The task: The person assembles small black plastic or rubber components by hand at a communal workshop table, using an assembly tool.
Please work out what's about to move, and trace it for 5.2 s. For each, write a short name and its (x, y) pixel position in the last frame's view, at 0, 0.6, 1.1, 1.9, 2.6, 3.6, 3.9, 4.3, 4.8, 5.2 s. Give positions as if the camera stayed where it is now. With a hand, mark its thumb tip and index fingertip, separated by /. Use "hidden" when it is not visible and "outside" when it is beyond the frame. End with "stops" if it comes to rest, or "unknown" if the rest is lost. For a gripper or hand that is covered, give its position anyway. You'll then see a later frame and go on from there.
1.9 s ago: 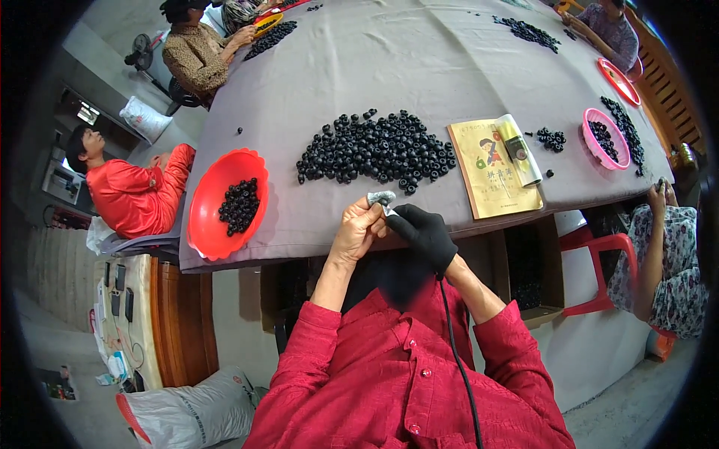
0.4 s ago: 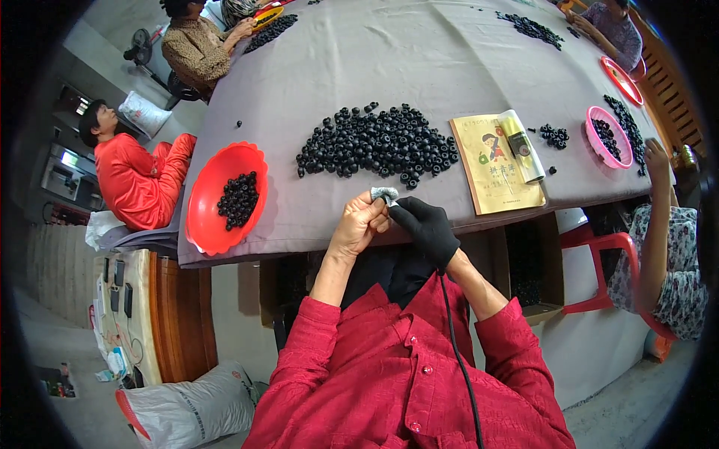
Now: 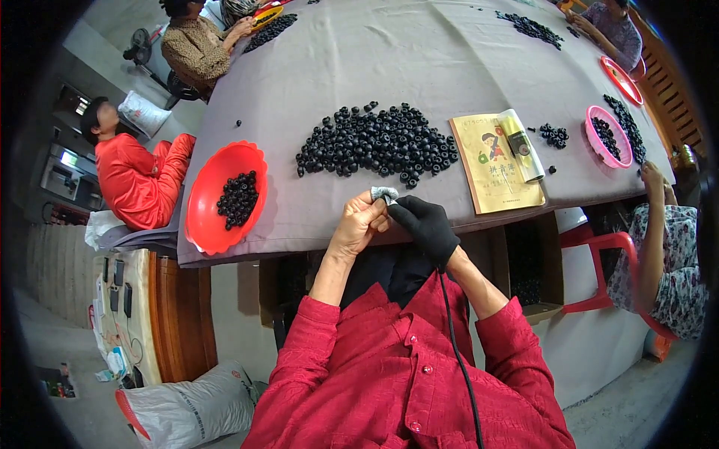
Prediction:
small metal hand tool: (392, 203) (393, 203) (390, 207) (393, 201) (394, 203) (394, 204) (395, 204) (399, 200) (404, 194) (404, 193)
left hand: (384, 198)/(393, 196) (386, 201)/(395, 198) (384, 200)/(393, 194) (385, 202)/(391, 194) (263, 203)/(261, 191) (390, 183)/(383, 170) (392, 177)/(388, 167) (390, 185)/(387, 176) (390, 193)/(385, 185) (395, 180)/(393, 179)
right hand: (395, 209)/(394, 205) (395, 208)/(394, 208) (394, 216)/(394, 214) (397, 210)/(395, 208) (396, 210)/(397, 206) (397, 213)/(396, 207) (398, 213)/(397, 207) (401, 209)/(400, 205) (402, 206)/(401, 202) (408, 199)/(406, 205)

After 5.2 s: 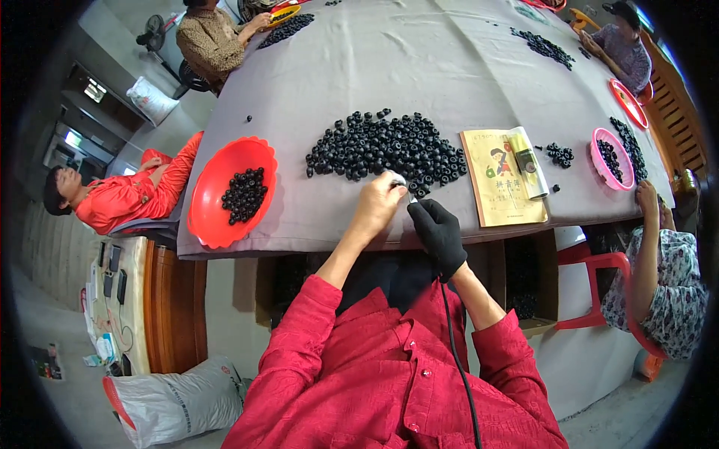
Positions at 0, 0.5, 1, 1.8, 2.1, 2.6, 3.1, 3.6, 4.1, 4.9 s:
small black ring component: (399, 186) (407, 197) (407, 203) (402, 201) (397, 198) (398, 203) stops
left hand: (405, 188)/(403, 186) (408, 196)/(411, 197) (411, 204)/(413, 203) (403, 204)/(407, 201) (394, 198)/(401, 193) (396, 200)/(403, 199) stops
right hand: (417, 207)/(414, 213) (418, 208)/(412, 210) (415, 209)/(411, 216) (419, 208)/(414, 212) (410, 215)/(405, 209) stops

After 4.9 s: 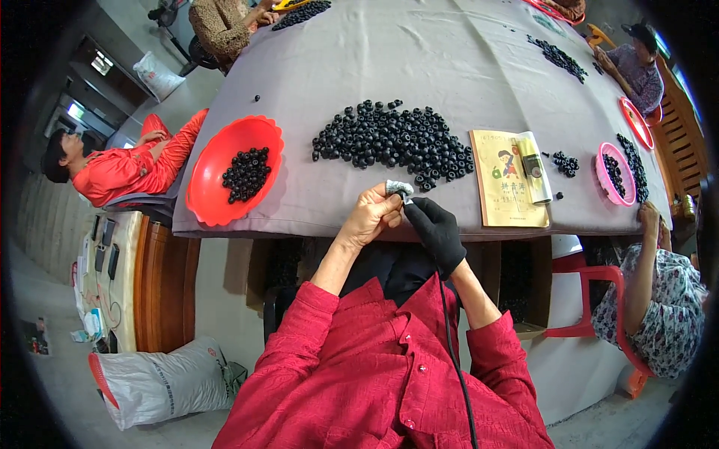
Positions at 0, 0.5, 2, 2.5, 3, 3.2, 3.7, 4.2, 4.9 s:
small metal hand tool: (408, 201) (409, 199) (438, 186) (437, 186) (433, 186) (433, 185) (421, 193) (415, 198) (409, 201)
left hand: (399, 195)/(408, 191) (400, 195)/(408, 194) (427, 196)/(428, 185) (416, 190)/(414, 182) (412, 193)/(410, 186) (406, 191)/(406, 185) (409, 195)/(413, 191) (403, 191)/(406, 192) (401, 194)/(407, 190)
right hand: (411, 211)/(406, 205) (412, 206)/(407, 202) (434, 203)/(430, 187) (438, 200)/(428, 198) (431, 213)/(426, 196) (430, 202)/(425, 193) (423, 196)/(415, 196) (413, 205)/(409, 199) (409, 211)/(408, 199)

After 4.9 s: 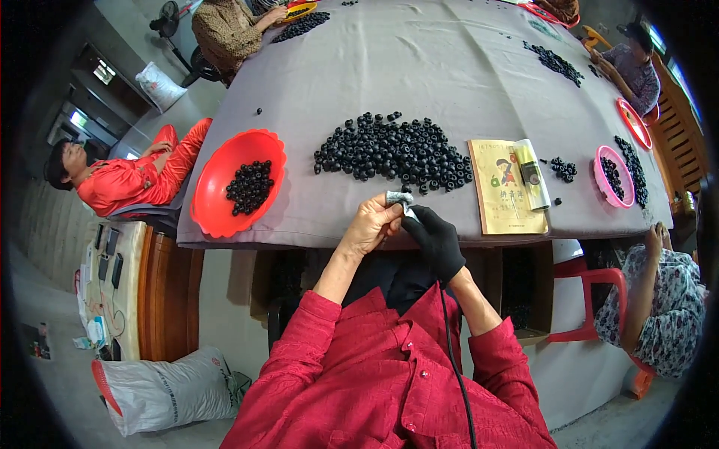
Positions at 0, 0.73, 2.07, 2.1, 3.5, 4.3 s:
left hand: (401, 205)/(407, 201) (402, 207)/(408, 206) (398, 207)/(406, 203) (398, 207)/(406, 203) (400, 209)/(403, 210) (386, 211)/(391, 207)

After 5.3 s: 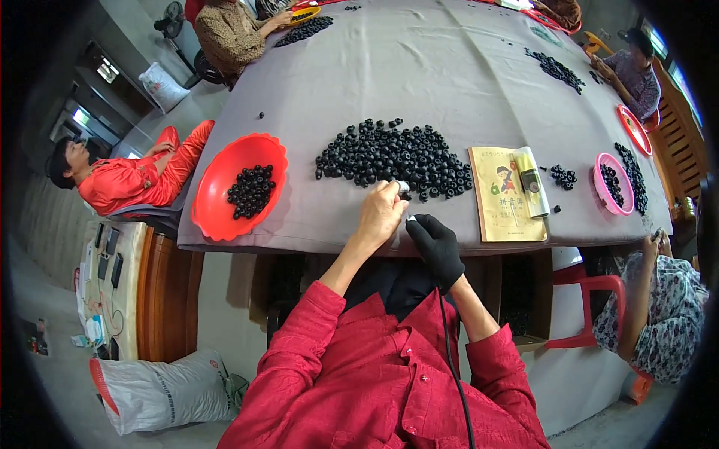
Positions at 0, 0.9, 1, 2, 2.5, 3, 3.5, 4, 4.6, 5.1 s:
small black ring component: (404, 196) (406, 201) (406, 202) (410, 208) (407, 205) (402, 211) stops
left hand: (404, 203)/(398, 197) (409, 207)/(410, 198) (407, 209)/(409, 201) (410, 212)/(413, 204) (402, 209)/(406, 205) (401, 210)/(408, 207) stops

